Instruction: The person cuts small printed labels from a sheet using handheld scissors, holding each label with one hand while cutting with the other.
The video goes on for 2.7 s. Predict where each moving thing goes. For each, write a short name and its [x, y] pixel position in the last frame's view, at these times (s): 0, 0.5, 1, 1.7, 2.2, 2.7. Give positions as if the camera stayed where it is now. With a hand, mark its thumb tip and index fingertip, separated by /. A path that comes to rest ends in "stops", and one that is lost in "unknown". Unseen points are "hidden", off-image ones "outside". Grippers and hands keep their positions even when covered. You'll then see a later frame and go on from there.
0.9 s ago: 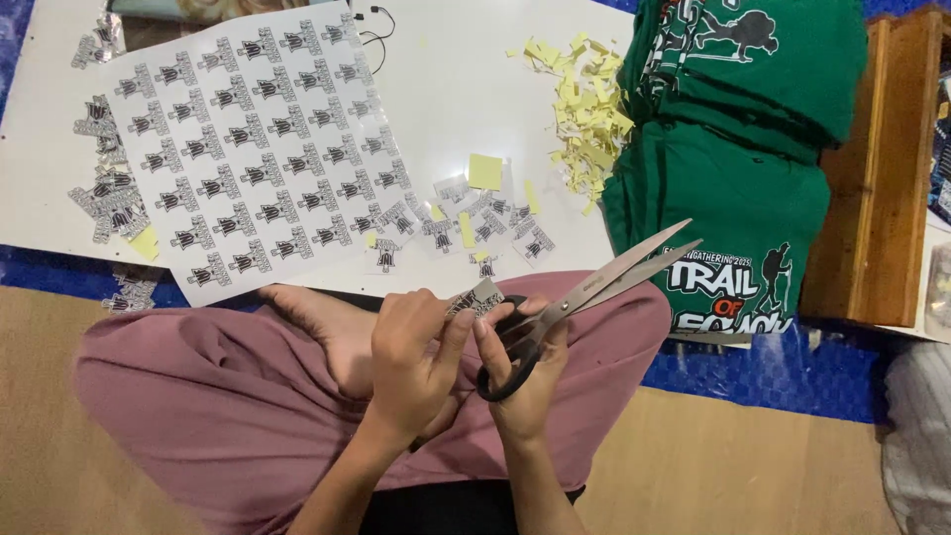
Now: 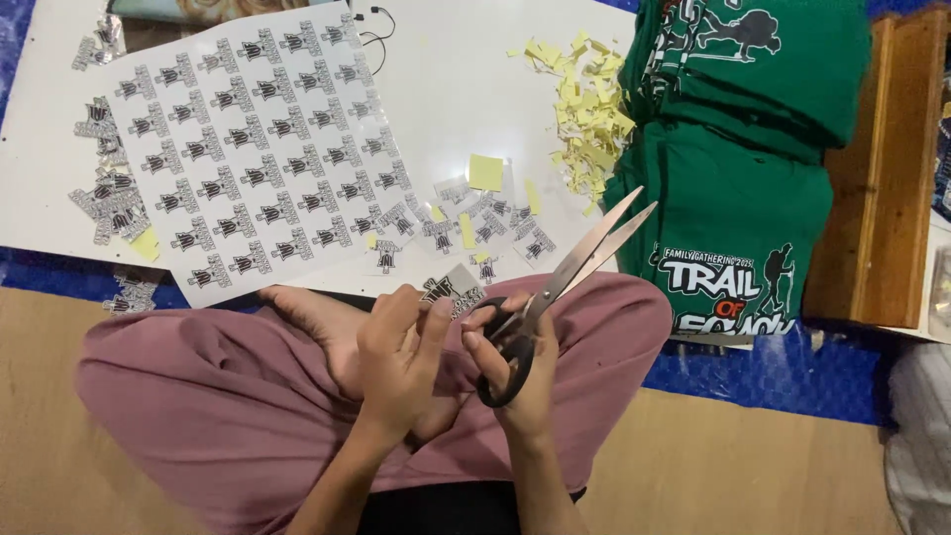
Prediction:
black-handled scissors: [544, 299] [552, 294] [529, 288] [453, 342] [453, 345] [453, 350]
small printed label: [453, 290] [475, 302] [467, 308] [422, 303] [426, 308] [430, 310]
left hand: [445, 300]/[427, 341] [470, 312]/[447, 340] [472, 312]/[455, 330] [424, 301]/[426, 317] [428, 306]/[424, 328] [432, 310]/[423, 331]
right hand: [468, 332]/[505, 307] [478, 320]/[518, 301] [473, 323]/[502, 299] [457, 418]/[427, 341] [460, 422]/[429, 323] [464, 422]/[430, 326]

